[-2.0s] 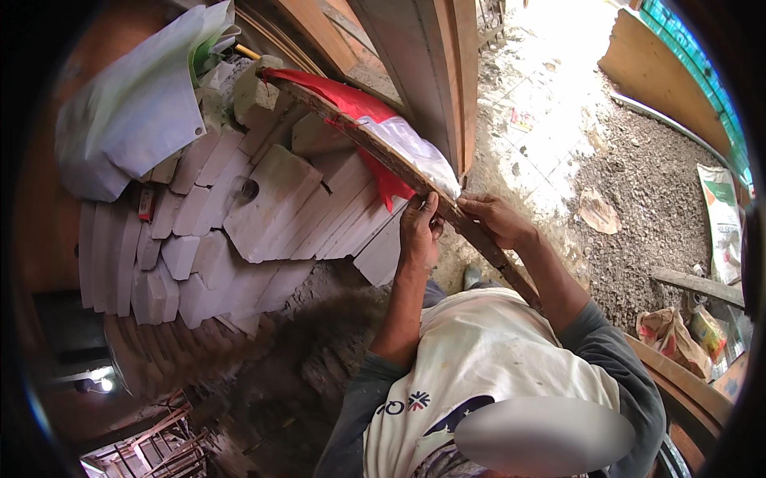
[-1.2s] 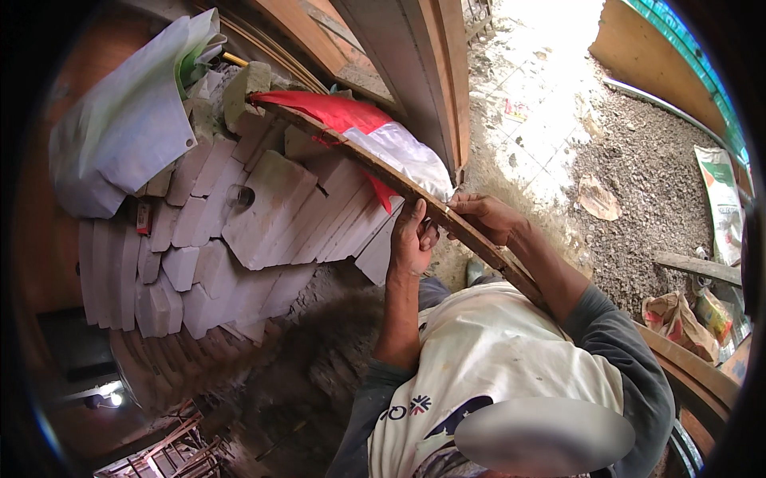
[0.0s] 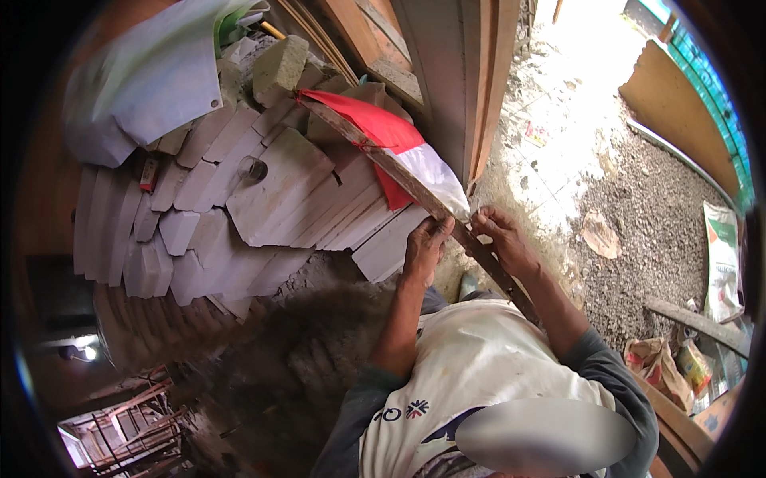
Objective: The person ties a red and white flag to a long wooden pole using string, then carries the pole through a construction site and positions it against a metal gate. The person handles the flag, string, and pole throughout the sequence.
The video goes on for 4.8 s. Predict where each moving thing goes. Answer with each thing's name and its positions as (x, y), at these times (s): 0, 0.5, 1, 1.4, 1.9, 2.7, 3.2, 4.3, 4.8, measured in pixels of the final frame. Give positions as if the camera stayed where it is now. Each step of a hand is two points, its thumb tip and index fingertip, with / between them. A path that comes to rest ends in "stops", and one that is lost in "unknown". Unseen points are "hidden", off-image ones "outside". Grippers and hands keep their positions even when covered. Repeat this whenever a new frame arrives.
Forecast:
long wooden pole: (425, 198) (431, 204) (428, 200) (420, 205) (417, 194) (447, 201) (446, 193) (441, 207) (437, 204)
red and white flag: (393, 143) (387, 145) (379, 144) (371, 143) (374, 156) (381, 175) (383, 175) (390, 163) (390, 161)
left hand: (452, 219)/(453, 220) (454, 224)/(456, 217) (450, 221)/(452, 211) (440, 227)/(446, 213) (445, 219)/(449, 212) (466, 247)/(471, 241) (466, 239)/(466, 222) (464, 228)/(462, 228) (457, 222)/(453, 222)
right hand: (480, 216)/(475, 222) (487, 232)/(483, 240) (494, 238)/(489, 244) (493, 246)/(488, 253) (484, 238)/(480, 244) (483, 218)/(479, 224) (486, 216)/(481, 221) (471, 226)/(469, 229) (468, 224)/(468, 229)

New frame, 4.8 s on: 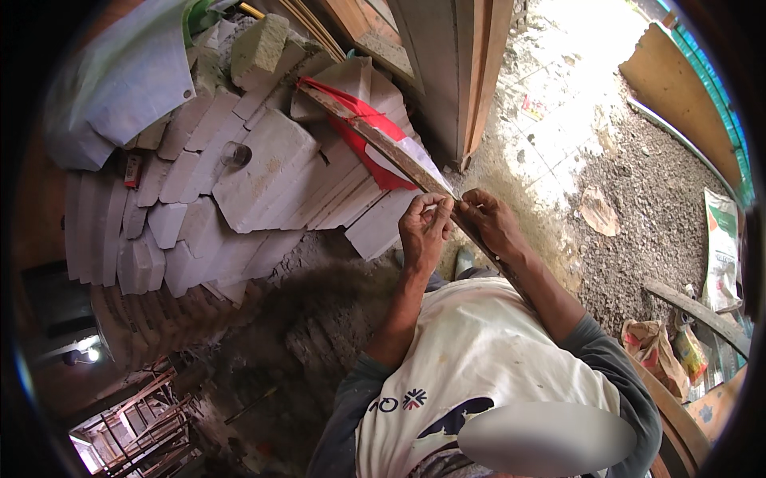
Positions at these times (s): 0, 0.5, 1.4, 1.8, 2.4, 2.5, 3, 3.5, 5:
left hand: (450, 203)/(446, 202) (454, 209)/(453, 201) (452, 202)/(449, 197) (453, 206)/(446, 208) (448, 204)/(446, 213) (449, 203)/(447, 214) (440, 201)/(433, 218) (432, 207)/(428, 223) (444, 218)/(440, 206)
right hand: (462, 204)/(462, 209) (458, 206)/(459, 208) (461, 208)/(458, 210) (460, 208)/(460, 206) (451, 218)/(452, 212) (453, 218)/(453, 211) (460, 209)/(456, 212) (474, 196)/(464, 198) (472, 195)/(462, 201)

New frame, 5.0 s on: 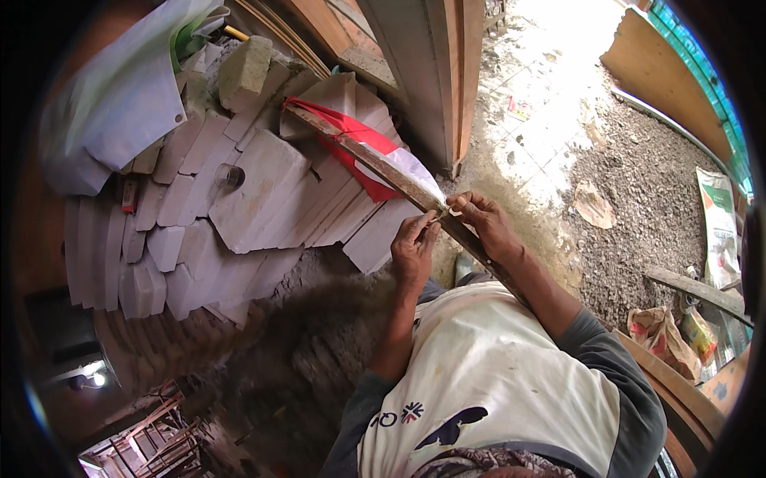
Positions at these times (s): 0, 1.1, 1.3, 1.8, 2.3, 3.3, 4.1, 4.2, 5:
right hand: (461, 199)/(452, 206) (463, 196)/(456, 204) (460, 201)/(451, 207) (441, 219)/(439, 213) (447, 214)/(445, 221) (444, 216)/(444, 220) (442, 222)/(442, 225) stops

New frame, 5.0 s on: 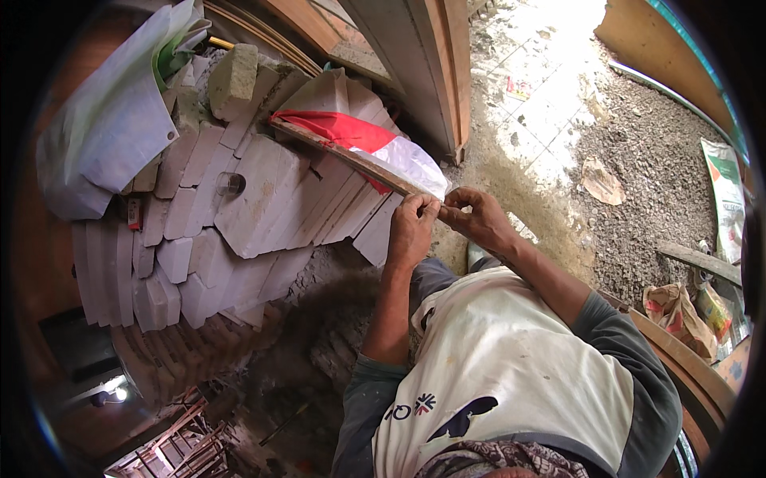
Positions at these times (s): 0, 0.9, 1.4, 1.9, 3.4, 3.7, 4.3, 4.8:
long wooden pole: (405, 188) (406, 189) (407, 189) (415, 167) (474, 112) (467, 113) (443, 122) (427, 137)
red and white flag: (375, 147) (376, 148) (373, 146) (367, 162) (381, 127) (380, 129) (371, 128) (331, 146)
left hand: (438, 202)/(435, 201) (433, 203)/(425, 206) (428, 203)/(419, 212) (408, 209)/(418, 222) (275, 55)/(281, 50) (325, 77)/(329, 71) (315, 98)/(293, 106) (339, 119)/(341, 119)
right hand: (443, 211)/(449, 211) (453, 207)/(454, 210) (450, 214)/(454, 211) (486, 218)/(483, 194) (570, 204)/(565, 212) (555, 195)/(553, 205) (522, 192)/(531, 199) (507, 201)/(516, 190)

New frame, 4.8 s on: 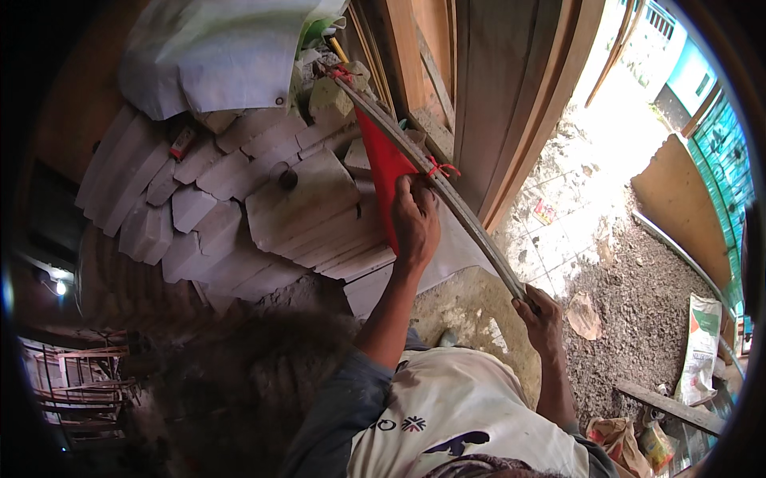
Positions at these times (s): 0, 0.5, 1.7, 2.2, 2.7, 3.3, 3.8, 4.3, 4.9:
long wooden pole: (474, 227) (469, 234) (359, 315) (332, 327) (403, 159) (684, 363) (705, 346) (668, 203) (653, 163)
red and white flag: (405, 197) (424, 220) (297, 277) (261, 309) (238, 162) (744, 256) hidden (733, 207) (658, 127)
left hand: (426, 181)/(425, 181) (421, 180)/(417, 177) (354, 315)/(356, 306) (283, 321)/(284, 309) (399, 297)/(408, 275) (457, 327)/(455, 319) (457, 321)/(454, 316) (444, 322)/(439, 317) (450, 324)/(442, 315)
right hand: (515, 300)/(523, 295) (506, 301)/(503, 306) (479, 323)/(481, 295) (473, 345)/(474, 328) (523, 324)/(525, 313) (622, 377)/(612, 384) (639, 366)/(628, 373) (595, 299)/(589, 303) (574, 306)/(569, 304)

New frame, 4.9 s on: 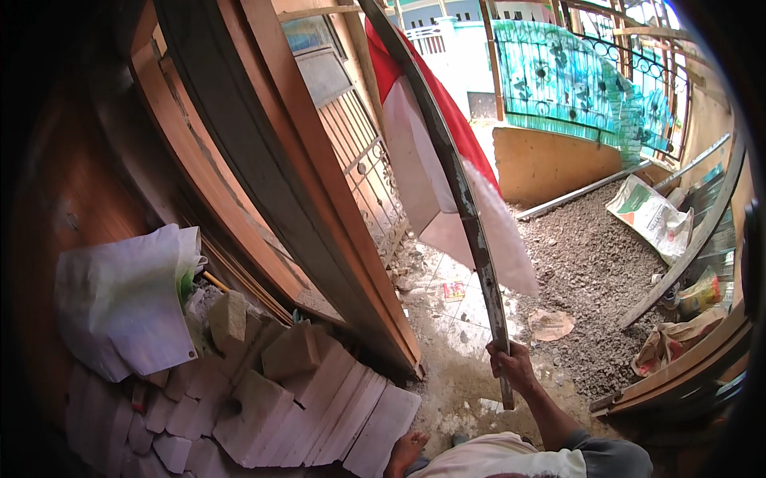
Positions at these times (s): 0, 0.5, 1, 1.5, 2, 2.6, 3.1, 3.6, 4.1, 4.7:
long wooden pole: (461, 197) (483, 197) (357, 241) (242, 442) outside hidden hidden hidden hidden hidden
red and white flag: (443, 167) (426, 175) (371, 200) (236, 393) outside hidden hidden hidden hidden hidden
left hand: (428, 435)/(420, 434) (430, 433)/(423, 433) (426, 428)/(423, 426) outside/(367, 468) outside outside unknown
right hand: (494, 349)/(490, 352) (496, 353)/(492, 353) (444, 396)/(439, 392) (390, 465)/(386, 460) outside outside outside/(398, 475) outside outside outside

